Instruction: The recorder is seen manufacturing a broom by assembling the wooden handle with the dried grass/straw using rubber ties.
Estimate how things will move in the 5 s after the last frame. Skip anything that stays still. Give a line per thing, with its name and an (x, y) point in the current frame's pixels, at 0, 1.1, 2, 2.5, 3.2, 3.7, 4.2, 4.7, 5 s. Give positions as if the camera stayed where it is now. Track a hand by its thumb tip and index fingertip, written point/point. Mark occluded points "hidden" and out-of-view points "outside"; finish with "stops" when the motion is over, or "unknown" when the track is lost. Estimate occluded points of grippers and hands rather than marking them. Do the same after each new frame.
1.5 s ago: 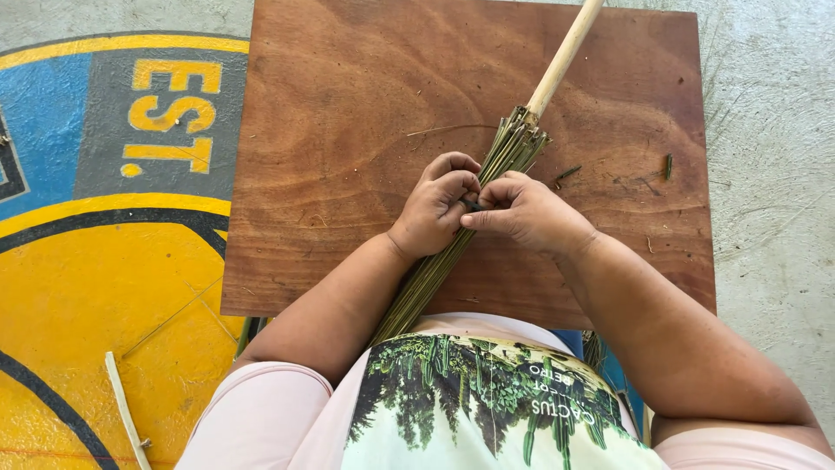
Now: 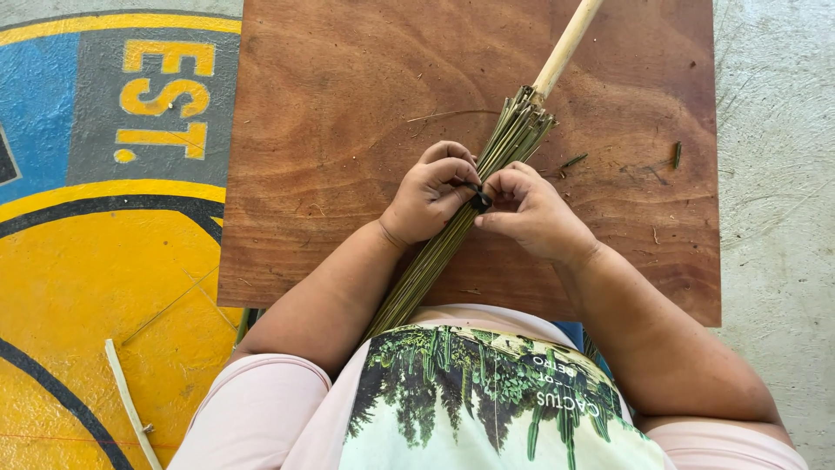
straw broom with wooden handle: (500, 159) (499, 172) (502, 173) (501, 172) (514, 163) (512, 163) (495, 177) (514, 158) (502, 167)
left hand: (471, 192)/(475, 184) (463, 184)/(464, 179) (462, 180)/(463, 177) (435, 152)/(446, 183) (448, 162)/(463, 164) (457, 168)/(452, 137) (447, 156)/(460, 179) (445, 160)/(462, 159) (416, 157)/(438, 142)
right hand: (478, 222)/(484, 203) (583, 168)/(530, 167) (614, 183)/(561, 158) (521, 184)/(533, 141) (444, 124)/(466, 49) (402, 196)/(394, 79) (599, 26)/(521, 5) (439, 86)/(474, 25) (400, 146)/(393, 67)

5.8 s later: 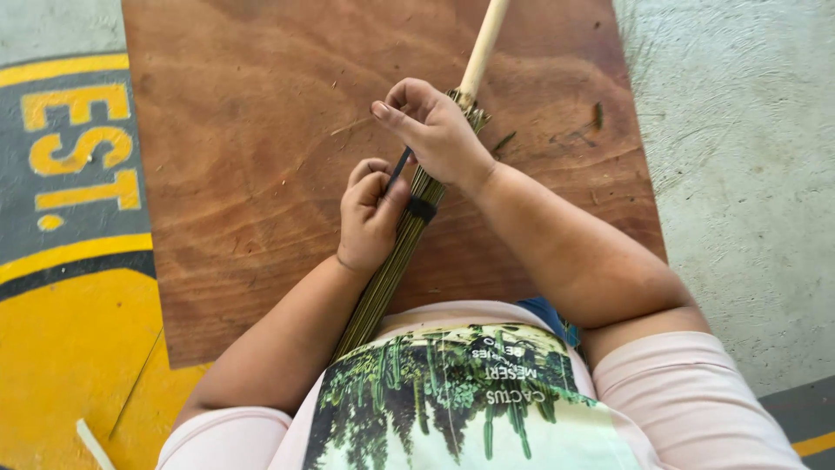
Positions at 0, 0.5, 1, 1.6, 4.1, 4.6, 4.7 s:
straw broom with wooden handle: (424, 191) (446, 153) (425, 176) (425, 175) (417, 162) stops
black rubber strip: (419, 205) (414, 210) (409, 216) (416, 215) (402, 195) stops
left hand: (403, 185)/(400, 198) (434, 226)/(423, 162) (418, 209)/(407, 163) (408, 193)/(396, 196) (379, 174)/(400, 183) stops
right hand: (376, 107)/(386, 115) (367, 257)/(386, 215) (437, 288)/(441, 262) (424, 302)/(430, 264) unknown

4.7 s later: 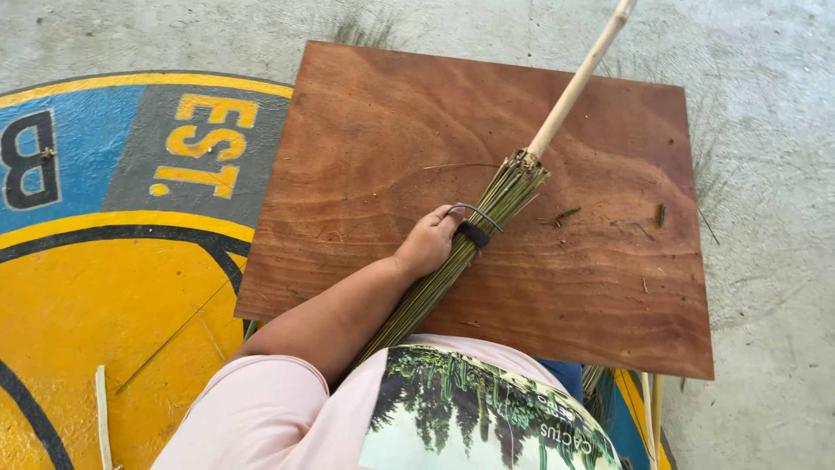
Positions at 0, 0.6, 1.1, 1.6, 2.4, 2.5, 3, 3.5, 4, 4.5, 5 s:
straw broom with wooden handle: (493, 209) (502, 221) (524, 209) (507, 236) (478, 189) (475, 181) (483, 239) (496, 192) (497, 194) (494, 194) (480, 187)
black rubber strip: (474, 232) (482, 245) (492, 246) (504, 247) (487, 223) (488, 220) (487, 228) (481, 215) (484, 214) (481, 216) (519, 214)
left hand: (459, 208)/(472, 222) (472, 224)/(480, 228) (478, 245)/(492, 246) (501, 250)/(487, 238) (474, 197)/(474, 206) (466, 192)/(470, 200) (488, 215)/(488, 227) (471, 189)/(487, 218) (465, 181)/(505, 201) (464, 182)/(503, 213) (465, 184)/(481, 201)

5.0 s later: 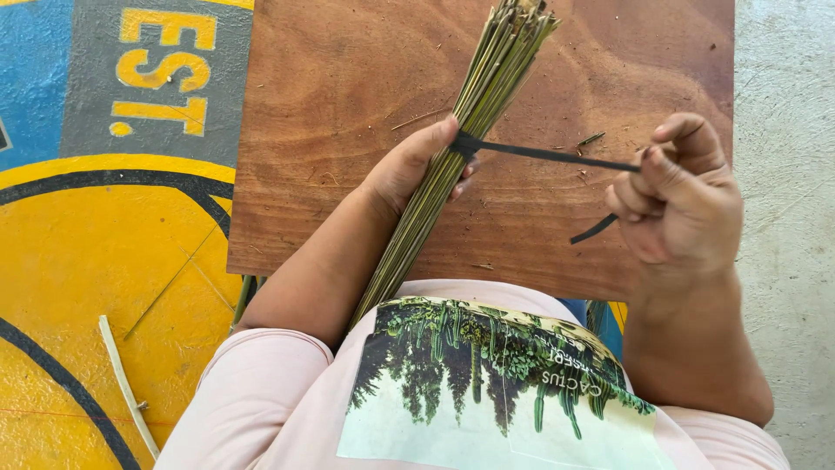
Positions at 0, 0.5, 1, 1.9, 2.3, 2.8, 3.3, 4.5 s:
straw broom with wooden handle: (475, 120) (455, 114) (433, 107) (491, 152) (457, 129) (458, 131) (480, 152) (515, 147)
black rubber strip: (522, 151) (534, 183) (454, 157) (464, 186) (468, 170) (474, 168) (466, 187) (497, 177)
left hand: (457, 116)/(477, 137) (463, 146)/(461, 135) (408, 119)/(470, 110) (460, 173)/(505, 165) (422, 158)/(477, 142) (424, 168)/(465, 150) (398, 164)/(519, 159) (483, 165)/(502, 148)
right hand: (658, 154)/(659, 151) (735, 281)/(759, 229) (545, 205)/(570, 188) (494, 149)/(507, 145) (567, 161)/(584, 131) (659, 155)/(664, 130) (547, 101)/(561, 110) (611, 93)/(643, 79)

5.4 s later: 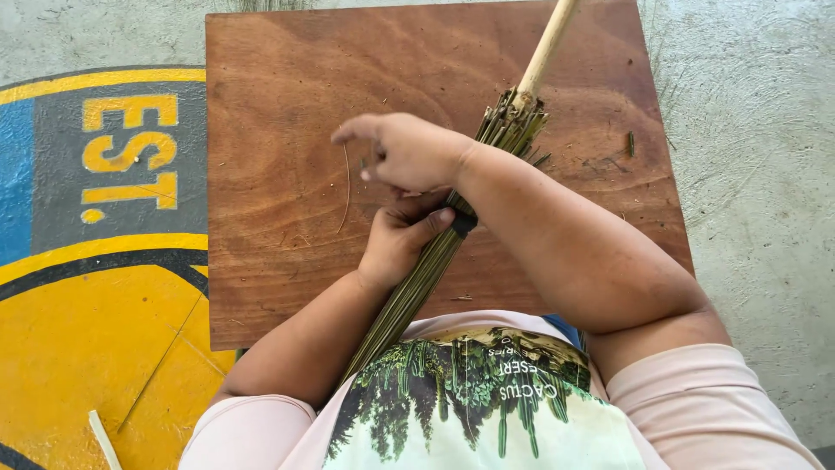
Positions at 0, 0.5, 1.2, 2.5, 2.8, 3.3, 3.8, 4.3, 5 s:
straw broom with wooden handle: (459, 209) (459, 202) (399, 169) (380, 182) (390, 184) (386, 185) (421, 179) (417, 238) (439, 203)
black rubber strip: (462, 222) (444, 218) (406, 208) (389, 222) (396, 222) (391, 221) (417, 204) (428, 203) (442, 202)
left hand: (446, 213)/(453, 197) (431, 224)/(441, 222) (392, 229)/(420, 191) (336, 211)/(400, 208) (351, 216)/(409, 212) (348, 232)/(409, 209) (395, 219)/(442, 203) (429, 202)/(449, 197) (451, 226)/(458, 203)
right hand: (370, 178)/(332, 144) (279, 232)/(221, 188) (472, 287)/(456, 273) (513, 286)/(501, 280) (481, 297)/(480, 277) (560, 190)/(521, 242) (423, 135)/(427, 154) (358, 194)/(378, 184) (386, 202)/(379, 193)

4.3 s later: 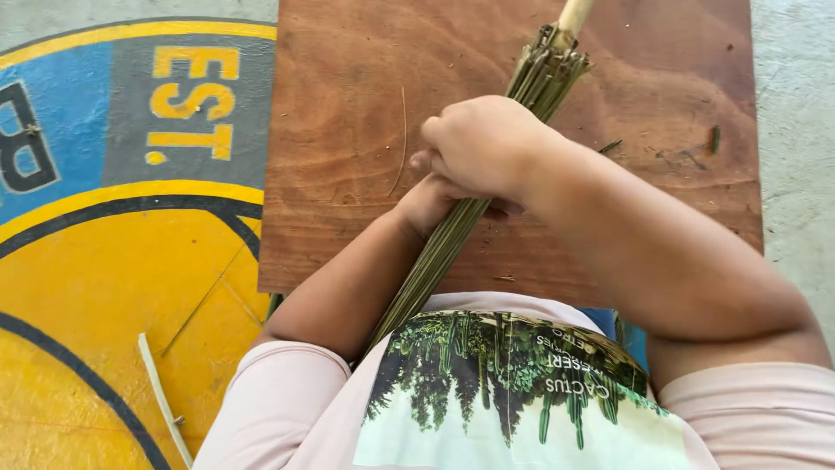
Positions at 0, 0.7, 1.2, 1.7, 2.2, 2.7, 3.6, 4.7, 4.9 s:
straw broom with wooden handle: (472, 209) (496, 177) (502, 178) (514, 206) (536, 141) (472, 135) (490, 151) (468, 122) (476, 129)
black rubber strip: (484, 177) (498, 177) (502, 181) (510, 201) (491, 186) (467, 166) (475, 183) (458, 151) (464, 160)
left hand: (491, 173)/(510, 171) (507, 202)/(516, 180) (510, 205)/(518, 187) (530, 236)/(538, 168) (508, 212)/(503, 174) (462, 196)/(483, 169) (446, 151)/(508, 173) (429, 125)/(483, 145) (431, 135)/(489, 160)
right hand: (421, 157)/(441, 150) (442, 171)/(434, 162) (439, 166)/(437, 165) (433, 51)/(423, 45) (415, 110)/(386, 102) (553, 230)/(539, 207) (477, 119)/(462, 112) (520, 146)/(506, 118) (510, 152)/(483, 146)

